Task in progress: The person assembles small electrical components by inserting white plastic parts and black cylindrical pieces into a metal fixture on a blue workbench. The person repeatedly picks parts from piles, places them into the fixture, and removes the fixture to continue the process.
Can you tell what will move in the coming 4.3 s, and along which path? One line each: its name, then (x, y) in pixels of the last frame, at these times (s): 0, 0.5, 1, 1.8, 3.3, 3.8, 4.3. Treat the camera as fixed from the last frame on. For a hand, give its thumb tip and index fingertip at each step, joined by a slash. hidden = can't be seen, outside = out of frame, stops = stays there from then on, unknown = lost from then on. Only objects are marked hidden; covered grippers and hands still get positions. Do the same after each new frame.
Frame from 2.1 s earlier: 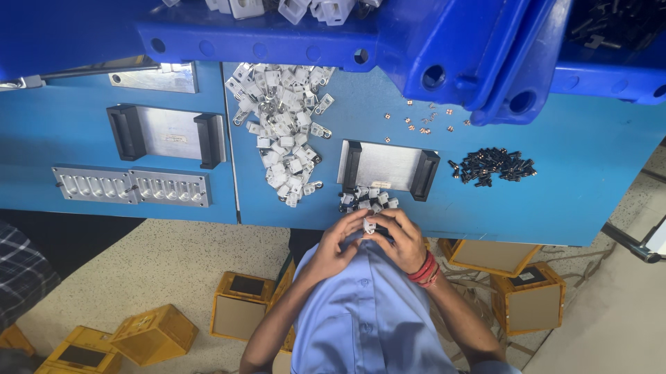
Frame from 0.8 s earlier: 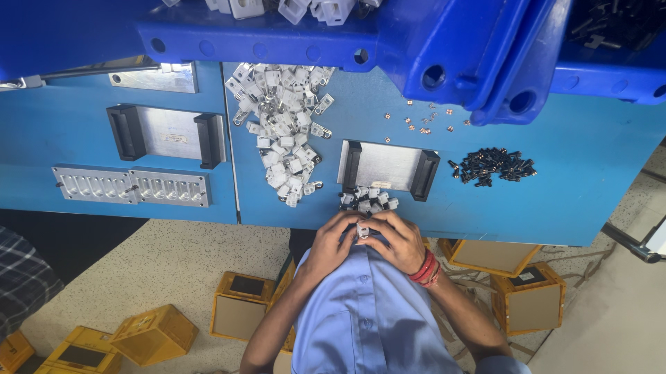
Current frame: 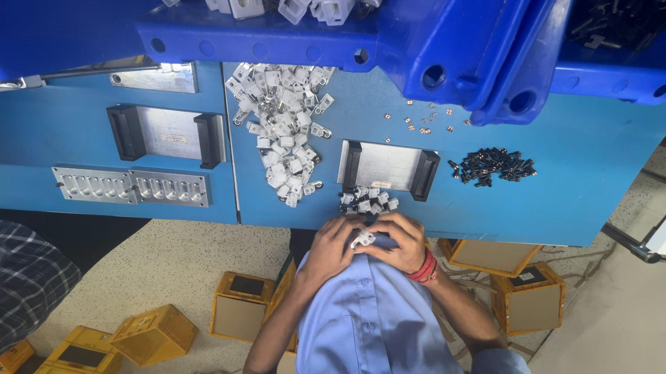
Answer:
slotted metal fixture plate: (170, 188) (170, 188) (240, 215) (395, 175) stops
small black screwdriver: hidden (401, 245) (410, 256) (439, 221) hidden hidden (407, 216)
white plastic part: (364, 239) (386, 238) (396, 244) (424, 206) (419, 178) stops
left hand: (354, 238)/(359, 227) (163, 218)/(152, 179) (245, 233)/(238, 202) (380, 190)/(408, 152) (340, 218)/(332, 205) (345, 209)/(348, 195) (340, 207)/(336, 193)
right hand: (359, 250)/(371, 229) (377, 249)/(392, 229) (389, 252)/(400, 235) (418, 213)/(427, 197) (401, 222)/(400, 212) (390, 215)/(397, 196) (391, 215)/(398, 203)

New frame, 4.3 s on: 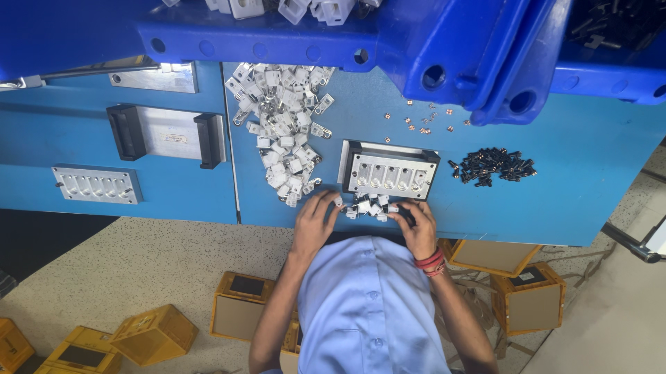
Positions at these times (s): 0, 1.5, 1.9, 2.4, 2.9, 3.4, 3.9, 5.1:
slotted metal fixture plate: (391, 177) (391, 177) (391, 177) (391, 177) (391, 177) (391, 177) (391, 176) (155, 140)
small black screwdriver: (407, 216) hidden hidden (412, 234) (421, 225) (428, 216) (422, 215) (421, 210)
white plastic part: (418, 179) (418, 179) (418, 179) (418, 179) (418, 179) (418, 179) (419, 178) (188, 143)
white plastic part: (337, 201) (366, 172) (364, 171) (364, 171) (364, 171) (364, 171) (364, 172) (125, 137)
white plastic part: (393, 208) (406, 176) (405, 176) (405, 176) (405, 176) (405, 176) (405, 176) (172, 141)
white plastic part: hidden hidden hidden (358, 210) (370, 188) (378, 174) (378, 174) (141, 138)
white plastic part: hidden (382, 216) (382, 216) (400, 222) (390, 177) (391, 175) (391, 175) (156, 140)
left hand: (340, 208)/(336, 193) (367, 184)/(365, 160) (368, 214)/(370, 196) (359, 218)/(354, 202) (370, 198)/(369, 180) (366, 201)/(356, 181) (389, 191)/(381, 176) (92, 197)/(78, 163)
right hand: (391, 215)/(398, 203) (396, 190)/(414, 172) (375, 228)/(397, 213) (398, 229)/(407, 215) (389, 191)/(407, 170) (424, 210)/(426, 206) (420, 211)/(417, 206) (419, 201)/(424, 200)

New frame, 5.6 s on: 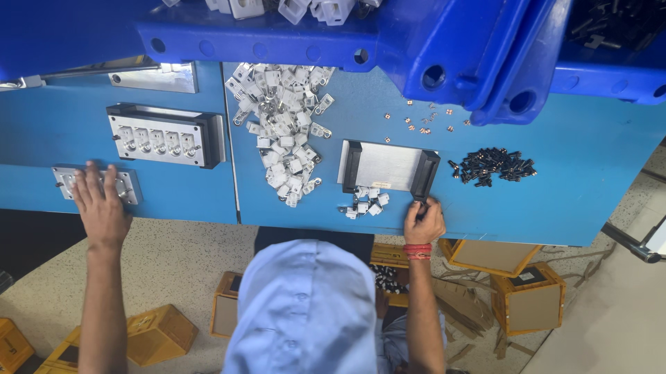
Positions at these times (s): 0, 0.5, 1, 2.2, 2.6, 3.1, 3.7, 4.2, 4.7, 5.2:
slotted metal fixture plate: (96, 185) (246, 217) (395, 179) (391, 175) stops
small black screwdriver: (421, 211) (419, 216) (420, 222) hidden hidden hidden hidden (454, 205) (414, 235) (423, 220)
white plastic part: hidden hidden hidden (336, 211) (365, 174) stops
white plastic part: hidden hidden hidden (395, 200) (392, 176) stops
white plastic part: hidden hidden hidden hidden (371, 210) (371, 211) (406, 179) stops
white plastic part: hidden hidden hidden hidden (359, 207) (360, 215) (361, 224) (379, 174) stops
left hand: (121, 200)/(108, 163) (261, 233)/(246, 203) (384, 203)/(410, 157) (341, 223)/(340, 202) (367, 187)/(366, 167) (363, 209)/(361, 190) (359, 228)/(360, 216) (383, 182)/(380, 163) (354, 208)/(357, 201) (353, 238)/(355, 225)
right hand: (418, 201)/(422, 200) (412, 209)/(413, 204) (417, 218)/(416, 214) (394, 210)/(400, 195) (391, 189)/(397, 167) (365, 218)/(376, 204) (400, 189)/(409, 173) (436, 203)/(449, 185) (401, 227)/(407, 218) (367, 234)/(372, 222)

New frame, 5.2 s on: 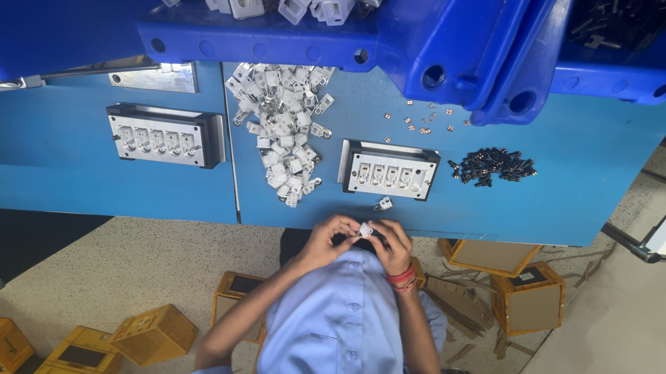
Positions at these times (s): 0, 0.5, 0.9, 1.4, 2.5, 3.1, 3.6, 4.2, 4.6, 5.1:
small black screwdriver: (424, 221) (433, 204) (442, 189) (457, 219) (434, 227) (407, 244) (428, 218) (407, 239) (402, 253) hidden
white plastic part: (365, 230) (422, 187) (420, 179) (420, 179) (420, 179) (420, 179) hidden hidden hidden hidden
white plastic part: hidden hidden hidden hidden (334, 212) (384, 238) (350, 223) (389, 237) (382, 230) (351, 205)
left hand: (353, 239)/(356, 226) (372, 233)/(368, 218) (387, 217)/(377, 200) (388, 208)/(374, 195) (347, 214)/(330, 211) (382, 242)/(387, 226) (355, 229)/(357, 213) (386, 245)/(392, 229) (384, 235)/(390, 218) (352, 213)/(356, 198)
right hand: (367, 234)/(373, 222) (421, 196)/(430, 182) (429, 191)/(438, 172) (446, 209)/(452, 202) (417, 223)/(420, 219) (388, 245)/(396, 235) (413, 211)/(423, 202) (388, 243)/(399, 230) (409, 273)/(406, 265) (438, 225)/(432, 218)

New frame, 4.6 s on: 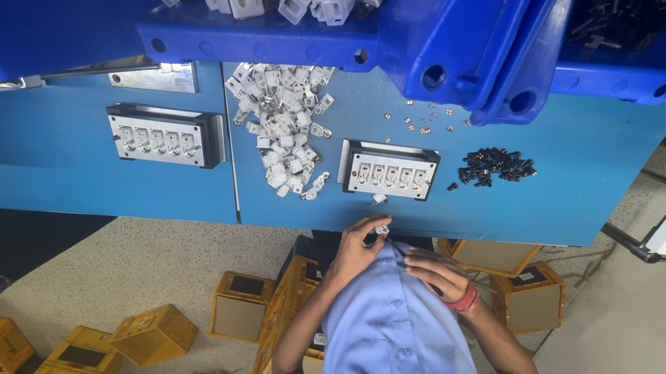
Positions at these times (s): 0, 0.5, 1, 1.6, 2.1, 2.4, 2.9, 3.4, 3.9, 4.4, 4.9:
white plastic part: (382, 230) (351, 204) (371, 205) (371, 205) (371, 205) (371, 205) (371, 205) (371, 205) hidden hidden hidden
white plastic part: hidden hidden hidden (315, 187) (361, 238) (374, 243) (384, 232) (375, 236) hidden hidden hidden
white plastic part: hidden hidden hidden hidden hidden hidden hidden hidden (308, 193) (325, 204) (367, 240)
left hand: (384, 235)/(389, 217) (352, 212)/(356, 197) (332, 190)/(322, 178) (330, 187)/(307, 186) (361, 242)/(366, 227) (372, 246)/(376, 231) (388, 236)/(391, 219) (378, 242)/(384, 226) (346, 215)/(345, 202) (325, 210)/(320, 211) (371, 244)/(373, 229)
right hand: (409, 272)/(406, 264) (438, 224)/(432, 217) (430, 224)/(428, 222) (394, 243)/(396, 238) (372, 243)/(374, 239) (372, 246)/(383, 237) (408, 272)/(405, 263) (389, 266)/(391, 260) (460, 184)/(470, 184) (400, 250)/(403, 243) (388, 242)/(386, 234)

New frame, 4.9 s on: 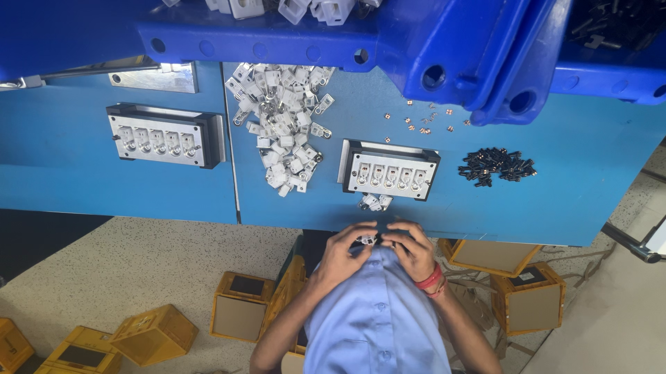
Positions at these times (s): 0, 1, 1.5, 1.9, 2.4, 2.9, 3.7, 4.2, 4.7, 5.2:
small black screwdriver: hidden (391, 252) hidden hidden hidden hidden hidden (385, 263) (424, 231) (424, 216)
white plastic part: (367, 240) (375, 239) (366, 221) hidden hidden hidden hidden hidden hidden hidden
white plastic part: hidden hidden hidden hidden hidden (322, 244) (382, 243) (372, 246) (414, 221) hidden
left hand: (372, 244)/(374, 229) (378, 244)/(384, 229) (365, 226)/(367, 209) (336, 206)/(333, 196) (307, 189)/(299, 182) (316, 243)/(315, 232) (385, 244)/(387, 233) (378, 260)/(381, 234) (364, 220)/(370, 201) (375, 203)/(366, 188)
right hand: (389, 242)/(387, 234) (401, 277)/(395, 268) (429, 248)/(426, 243) (451, 177)/(464, 169) (393, 242)/(389, 236) (384, 257)/(379, 249) (411, 247)/(409, 238) (388, 287)/(389, 285) (409, 229)/(418, 215) (413, 224)/(414, 205)

